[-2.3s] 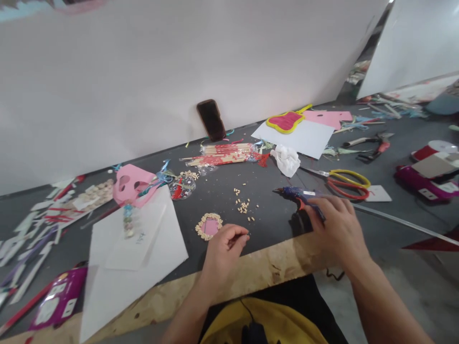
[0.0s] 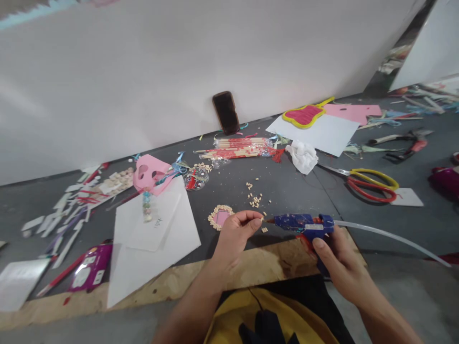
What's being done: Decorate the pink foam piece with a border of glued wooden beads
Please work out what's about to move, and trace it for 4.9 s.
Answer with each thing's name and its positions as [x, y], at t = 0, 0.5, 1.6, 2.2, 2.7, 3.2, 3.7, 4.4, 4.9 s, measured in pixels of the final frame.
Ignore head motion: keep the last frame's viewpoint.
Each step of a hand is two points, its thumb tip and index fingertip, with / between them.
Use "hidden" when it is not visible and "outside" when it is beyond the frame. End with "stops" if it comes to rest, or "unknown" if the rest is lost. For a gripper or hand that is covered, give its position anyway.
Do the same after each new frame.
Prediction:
blue hot glue gun: [308, 226] [310, 225] [309, 206] [309, 206] [309, 206] [309, 206] [309, 206] [316, 206] [333, 203]
small cluster of glued wooden beads: [264, 229] [264, 229] hidden [260, 247] [262, 247] [262, 249] [269, 234] [272, 230] [272, 230]
small wooden bead: [263, 219] [261, 219] [249, 233] [258, 245] [260, 245] [261, 247] hidden hidden hidden
left hand: [263, 218]/[262, 218] [261, 220]/[261, 220] [249, 233]/[250, 234] [258, 241]/[260, 245] [261, 245]/[261, 247] [262, 245]/[261, 247] [258, 240]/[258, 236] [263, 214]/[265, 216] [270, 214]/[271, 217]
right hand: [315, 235]/[310, 228] [317, 234]/[311, 225] [267, 228]/[264, 230] [271, 244]/[259, 246] [274, 247]/[258, 239] [267, 250]/[260, 245] [274, 236]/[269, 233] [315, 217]/[329, 217] [331, 212]/[332, 214]

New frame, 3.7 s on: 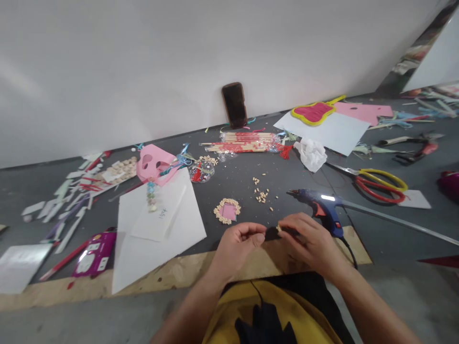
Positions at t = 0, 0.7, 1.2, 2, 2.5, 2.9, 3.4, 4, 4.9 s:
blue hot glue gun: [322, 204] [325, 204] [345, 201] [329, 221] [327, 221] [329, 223] [327, 222] [338, 205] [329, 201]
small wooden bead: hidden hidden [279, 211] [277, 209] [276, 209] [276, 209] [275, 208] [267, 208] [259, 222]
left hand: [267, 234]/[266, 230] [270, 209]/[272, 212] [279, 210]/[279, 213] [277, 209]/[274, 212] [277, 208]/[273, 212] [276, 208]/[272, 212] [275, 208]/[272, 212] [268, 208]/[267, 213] [259, 220]/[258, 227]
right hand: [283, 231]/[278, 228] [323, 215]/[337, 216] [341, 210]/[340, 212] [326, 242]/[317, 237] [324, 241]/[315, 238] [326, 243]/[316, 242] [324, 242]/[315, 242] [328, 220]/[323, 220] [283, 223]/[278, 225]

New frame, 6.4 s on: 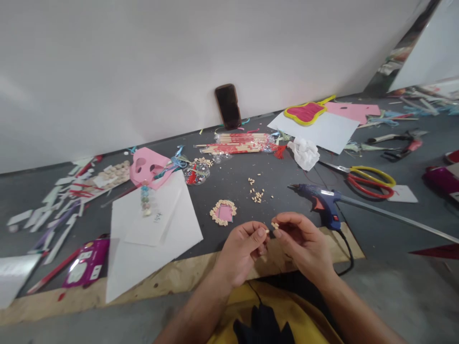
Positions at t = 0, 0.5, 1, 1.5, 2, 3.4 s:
small cluster of glued wooden beads: [275, 226] [273, 233] stops
left hand: [266, 228]/[267, 233] [269, 228]/[269, 236] [269, 233]/[263, 240] [271, 231]/[266, 242] [269, 229]/[268, 239] [270, 237]/[269, 237]
right hand: [276, 230]/[277, 220] [274, 236]/[275, 228] [273, 238]/[273, 231] [275, 238]/[274, 228] [275, 237]/[270, 231] [275, 234]/[270, 230]

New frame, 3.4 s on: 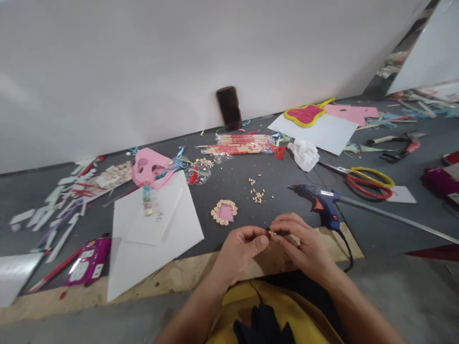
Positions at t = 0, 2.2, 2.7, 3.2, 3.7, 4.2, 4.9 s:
red and yellow scissors: [359, 179] [364, 185] [306, 221] [304, 223] [306, 223] stops
small cluster of glued wooden beads: [272, 233] [271, 213] stops
small wooden bead: hidden [259, 183] [262, 190] [263, 198] [254, 190] [261, 193] [262, 196]
crumpled white tissue: [304, 154] [310, 165] stops
left hand: [270, 236]/[269, 236] [259, 183]/[257, 185] [264, 190]/[251, 182] [265, 195]/[250, 186] [257, 188]/[252, 187] [260, 190]/[255, 189] [263, 197]/[259, 192]
right hand: [276, 233]/[270, 229] [346, 190]/[343, 173] [306, 224]/[293, 203] [309, 226]/[294, 208] unknown

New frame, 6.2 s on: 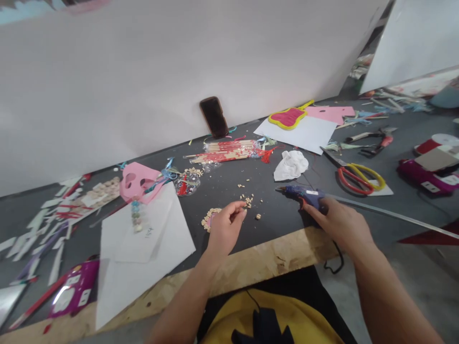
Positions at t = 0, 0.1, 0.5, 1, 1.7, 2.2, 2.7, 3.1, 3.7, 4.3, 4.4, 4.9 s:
blue hot glue gun: [308, 198] [308, 197] [311, 204] [297, 218] [295, 219] [296, 220] [295, 221] [307, 202] [311, 196] stops
small cluster of glued wooden beads: [258, 217] [258, 217] [258, 217] [258, 217] [258, 217] [258, 217] [258, 217] [258, 217] [258, 217] [259, 223] [259, 226] [262, 234]
small wooden bead: [245, 208] [244, 209] [246, 212] [251, 213] [251, 213] [251, 213] [249, 212] [243, 211] [240, 223] [246, 227] [249, 228] [254, 233]
left hand: [245, 212]/[248, 206] [244, 212]/[246, 208] [245, 211]/[245, 208] [250, 213]/[250, 209] [251, 214]/[251, 209] [251, 214]/[252, 210] [250, 213]/[251, 209] [243, 212]/[243, 209] [239, 220]/[240, 218] [246, 225]/[246, 223] [248, 227]/[249, 225] [252, 233]/[255, 232]
right hand: [305, 205]/[319, 213] [308, 204]/[320, 214] [313, 213]/[305, 216] [299, 232]/[289, 233] [298, 235]/[288, 234] [298, 235]/[291, 238] [297, 237]/[290, 237] [304, 213]/[303, 217] [265, 212]/[258, 207] [261, 223]/[259, 221] [260, 227]/[259, 223] [264, 236]/[262, 231]

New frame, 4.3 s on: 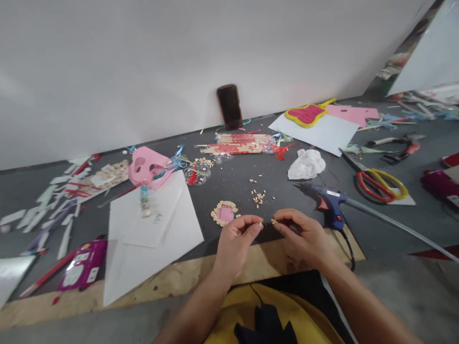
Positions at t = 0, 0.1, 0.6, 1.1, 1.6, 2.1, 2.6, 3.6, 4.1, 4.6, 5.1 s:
blue hot glue gun: [328, 199] [328, 199] [328, 199] [328, 199] [328, 199] [328, 199] [328, 199] [328, 199] [329, 200] [350, 208] [331, 229]
small cluster of glued wooden beads: [274, 222] [275, 225] [280, 233] [278, 235] [277, 238] [277, 239] [276, 240] [273, 226] stops
small wooden bead: [261, 225] [265, 226] [271, 231] [271, 234] [274, 237] [275, 239] [274, 239] hidden hidden hidden hidden
left hand: [262, 223]/[261, 221] [264, 225]/[264, 222] [269, 231]/[272, 230] [269, 233]/[272, 232] [269, 236]/[274, 236] [269, 238]/[270, 236] [269, 239]/[272, 242] [257, 207]/[258, 209] [265, 208]/[267, 210] [276, 213]/[271, 214] [276, 213]/[271, 213]
right hand: [276, 222]/[273, 219] [277, 226]/[274, 222] [282, 236]/[280, 230] [281, 237]/[279, 228] [281, 238]/[278, 235] [283, 243]/[279, 241] [282, 243]/[278, 242] [310, 217]/[308, 207] [326, 208]/[337, 218] [358, 216]/[335, 213] [328, 244]/[317, 248]

